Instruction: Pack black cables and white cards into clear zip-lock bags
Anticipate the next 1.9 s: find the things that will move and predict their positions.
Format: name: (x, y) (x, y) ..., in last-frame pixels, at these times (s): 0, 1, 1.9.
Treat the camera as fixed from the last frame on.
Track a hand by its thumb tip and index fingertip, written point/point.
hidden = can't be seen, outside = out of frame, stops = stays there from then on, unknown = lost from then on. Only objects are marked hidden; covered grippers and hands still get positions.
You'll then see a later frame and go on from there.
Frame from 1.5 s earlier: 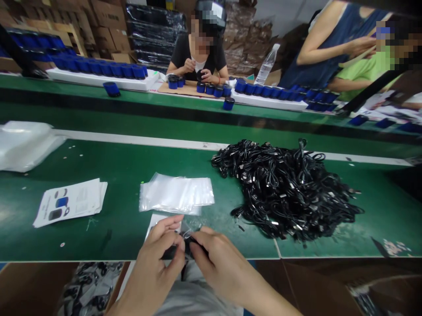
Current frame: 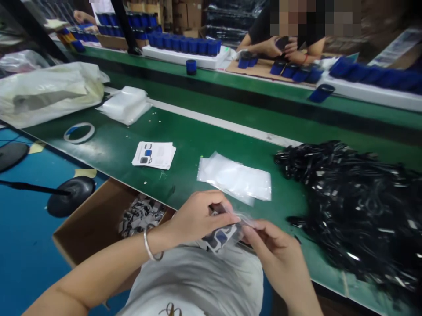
left hand: (240, 219)/(232, 219) (224, 214)/(225, 220) (221, 214)/(229, 223)
right hand: (243, 231)/(241, 231) (239, 218)/(239, 229) (236, 223)/(235, 235)

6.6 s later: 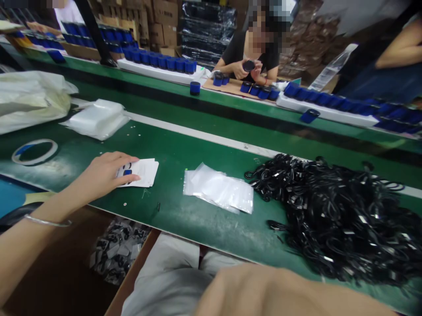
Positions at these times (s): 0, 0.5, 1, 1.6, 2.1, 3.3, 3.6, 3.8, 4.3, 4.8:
bunch of white printed cards: (137, 172) (137, 172) (137, 172) (124, 171) (122, 169) (120, 159) (147, 178) (183, 202) (197, 220) (204, 217)
left hand: (140, 170)/(137, 159) (140, 168)/(135, 157) (140, 168)/(134, 157) (122, 187)/(126, 153) (117, 181)/(126, 148) (100, 149)/(106, 139) (129, 173)/(131, 175) (162, 197)/(167, 196) (188, 217)/(183, 191) (192, 214)/(191, 200)

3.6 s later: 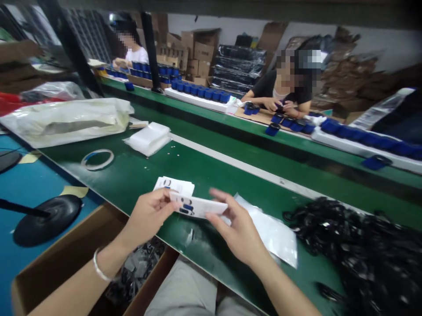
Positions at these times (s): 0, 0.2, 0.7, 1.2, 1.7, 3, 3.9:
bunch of white printed cards: (196, 207) (230, 242) (243, 266) (250, 264) (248, 261) (252, 254) (251, 275)
left hand: (182, 200)/(182, 200) (209, 230)/(212, 229) (232, 259)/(227, 226) (236, 256)/(233, 237) (232, 255)/(234, 241) (235, 257)/(232, 225) (240, 269)/(242, 255)
right hand: (208, 214)/(209, 194) (240, 249)/(235, 253) (251, 268)/(252, 247) (256, 270)/(261, 250) (268, 272)/(255, 259) (270, 270)/(261, 269) (273, 309)/(255, 300)

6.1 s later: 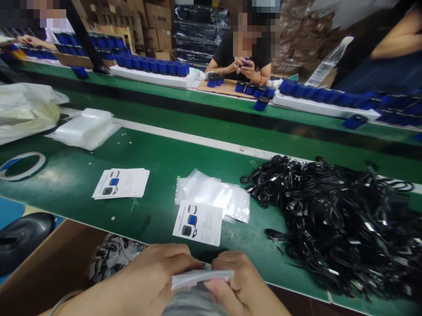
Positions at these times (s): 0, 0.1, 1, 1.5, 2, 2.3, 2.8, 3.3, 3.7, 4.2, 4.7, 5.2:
bunch of white printed cards: (201, 278) (199, 271) (209, 221) (232, 160) (235, 166) stops
bunch of white printed cards: (198, 223) (198, 223) (198, 223) (198, 223) (199, 224) (201, 232) (202, 249) (208, 246) (198, 275) (210, 254) (210, 257) (208, 253)
left hand: (178, 280)/(204, 276) (179, 268)/(202, 269) (197, 219)/(206, 204) (192, 201)/(186, 190) (188, 218)/(177, 209) (185, 224)/(176, 219) (182, 247)/(177, 223) (168, 242)/(176, 224) (191, 244)/(199, 241) (201, 241)/(213, 241) (212, 260)/(217, 250) (206, 260)/(210, 260)
right hand: (209, 282)/(221, 305) (206, 270)/(216, 298) (235, 206)/(217, 199) (227, 152)/(225, 150) (212, 202)/(212, 189) (213, 227)/(211, 222) (216, 250)/(217, 234) (217, 266)/(206, 266) (223, 270)/(209, 262) (227, 253)/(231, 276) (230, 262)/(234, 287) (217, 256)/(220, 269)

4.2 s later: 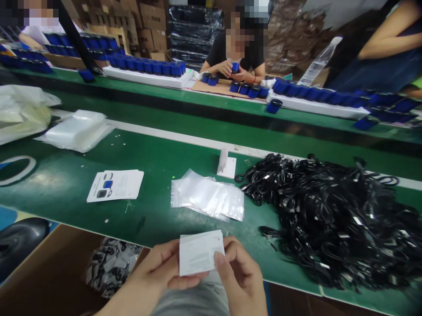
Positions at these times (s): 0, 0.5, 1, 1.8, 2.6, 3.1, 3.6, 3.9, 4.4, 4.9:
bunch of white printed cards: (201, 253) (202, 256) (201, 252) (197, 273) (215, 206) (236, 159) (226, 163) stops
left hand: (192, 241)/(206, 241) (204, 259)/(210, 249) (200, 260)/(204, 259) (193, 274)/(198, 281) (196, 208)/(211, 192) (213, 175)/(207, 149) (213, 182)/(216, 160) (204, 189)/(203, 184) (202, 175)/(202, 181) (199, 184)/(197, 184)
right hand: (219, 252)/(223, 274) (222, 260)/(226, 285) (210, 256)/(213, 268) (202, 270)/(203, 281) (236, 202)/(222, 189) (238, 155)/(235, 148) (232, 171)/(227, 170) (221, 215)/(216, 193) (212, 219)/(216, 190) (224, 199)/(223, 208)

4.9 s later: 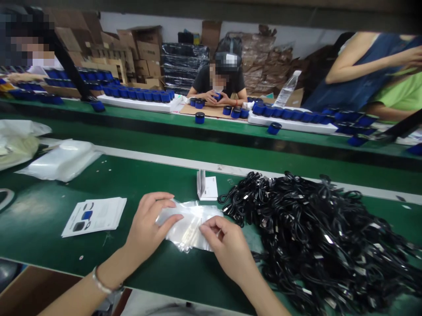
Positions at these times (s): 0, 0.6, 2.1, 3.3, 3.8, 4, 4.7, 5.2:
clear zip-lock bag: (193, 225) (175, 247) (178, 247) (176, 203) (190, 238) (183, 237) (181, 220) (182, 222)
single folded white card: hidden hidden hidden (196, 260) (196, 248) (187, 242) (182, 222) (181, 220)
left hand: (176, 212)/(174, 211) (175, 252)/(180, 265) (172, 245)/(163, 265) (165, 222)/(165, 238) (187, 250)/(186, 263) (188, 259)/(188, 274) (188, 247)/(187, 262) (193, 240)/(195, 254)
right hand: (202, 225)/(201, 235) (173, 244)/(173, 257) (206, 181)/(209, 182) (191, 268)/(184, 263) (199, 265)/(192, 269) (202, 264)/(195, 263) (254, 205)/(253, 206) (201, 269)/(195, 244)

